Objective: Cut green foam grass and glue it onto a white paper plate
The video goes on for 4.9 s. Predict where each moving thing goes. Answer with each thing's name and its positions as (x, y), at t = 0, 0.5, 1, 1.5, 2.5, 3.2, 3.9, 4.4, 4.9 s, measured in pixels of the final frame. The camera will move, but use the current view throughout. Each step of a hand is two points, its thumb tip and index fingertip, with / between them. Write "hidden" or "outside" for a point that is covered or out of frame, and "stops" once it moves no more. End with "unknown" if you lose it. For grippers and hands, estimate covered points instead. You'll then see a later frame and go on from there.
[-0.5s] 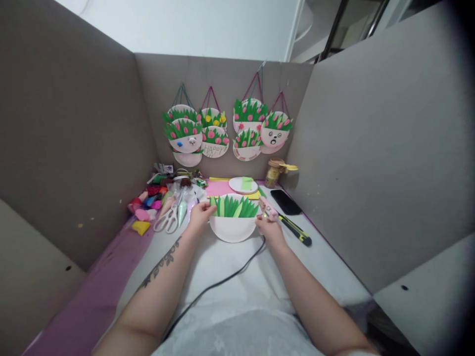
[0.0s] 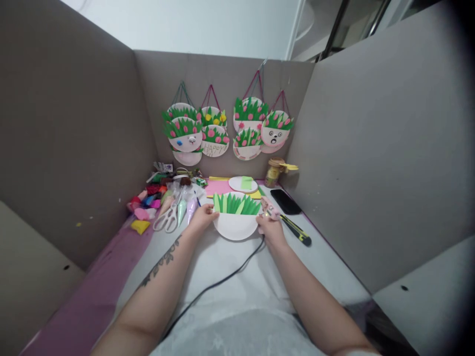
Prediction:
pink hot glue gun: (269, 210) (270, 210) (271, 210) (273, 212) (247, 229) (248, 231) (246, 235) (259, 218) (271, 211)
light green foam grass blade: hidden hidden (205, 208) (201, 196) (224, 216) (222, 215) (219, 215) (219, 216) (223, 220)
left hand: (219, 212)/(217, 207) (206, 218)/(204, 217) (200, 210)/(200, 209) (202, 202)/(203, 205) (231, 218)/(229, 215) (229, 214)/(227, 215) (224, 211)/(222, 212) (223, 212)/(220, 213) (225, 214)/(223, 216)

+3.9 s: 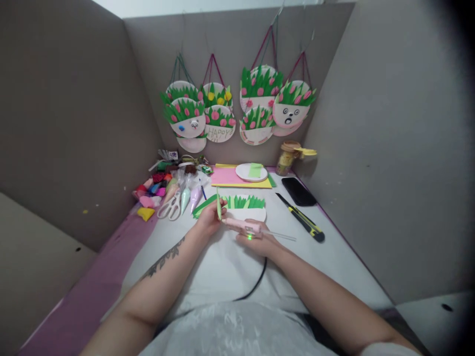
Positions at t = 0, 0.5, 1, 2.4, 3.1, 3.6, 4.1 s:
pink hot glue gun: (247, 227) (263, 210) (278, 203) (277, 201) stops
light green foam grass blade: (219, 206) (219, 206) (224, 210) (249, 188) (256, 194) stops
left hand: (225, 202)/(223, 203) (224, 203)/(221, 203) (226, 204)/(224, 206) (248, 193)/(247, 198) (253, 197)/(252, 200) stops
right hand: (239, 236)/(245, 236) (251, 217)/(253, 217) (261, 210)/(267, 203) stops

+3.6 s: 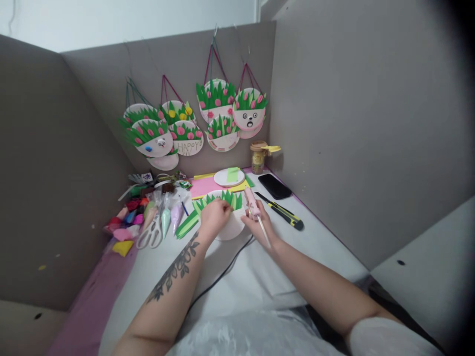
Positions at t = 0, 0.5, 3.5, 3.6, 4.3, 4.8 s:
white paper plate with green grass: (230, 218) (230, 218) (230, 200) (231, 200) (217, 222) (217, 228)
pink hot glue gun: (252, 204) (251, 204) (274, 197) (275, 197) (258, 202) (255, 204)
light green foam grass blade: hidden hidden hidden hidden (192, 216) (168, 201)
left hand: (230, 208)/(230, 213) (229, 206)/(229, 210) (186, 214)/(188, 216) (188, 218)/(189, 219) (185, 222)/(187, 220) (176, 210)/(173, 207)
right hand: (243, 217)/(247, 207) (243, 217)/(247, 208) (255, 203)/(264, 197) (255, 203)/(264, 197) (243, 213)/(250, 206) (243, 212)/(247, 209)

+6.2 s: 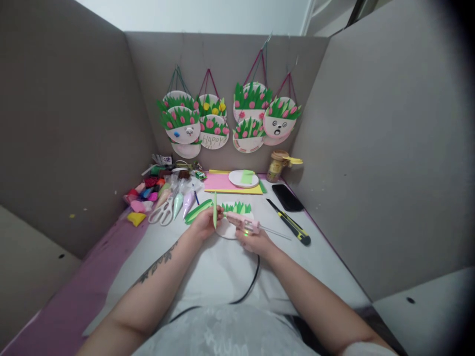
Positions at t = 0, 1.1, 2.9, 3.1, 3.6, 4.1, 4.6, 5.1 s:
pink hot glue gun: hidden (240, 231) (266, 210) stops
light green foam grass blade: (215, 211) (216, 211) (220, 211) (209, 200) (207, 197) (212, 198) (216, 203) (214, 200)
left hand: (222, 210)/(220, 209) (223, 210)/(223, 211) (220, 207)/(216, 209) (209, 199)/(209, 203) (208, 198)/(208, 205) (212, 200)/(212, 207) (217, 205)/(216, 209) (214, 201)/(215, 206)

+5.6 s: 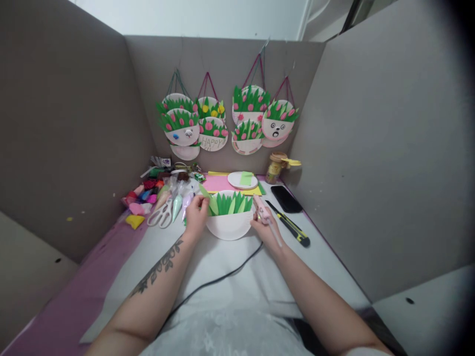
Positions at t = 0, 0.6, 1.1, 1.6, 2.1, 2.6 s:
left hand: (207, 200)/(209, 201) (204, 201)/(206, 204) (210, 204)/(213, 208) (211, 203)/(214, 207) (214, 206)/(217, 209) (218, 207)/(219, 212)

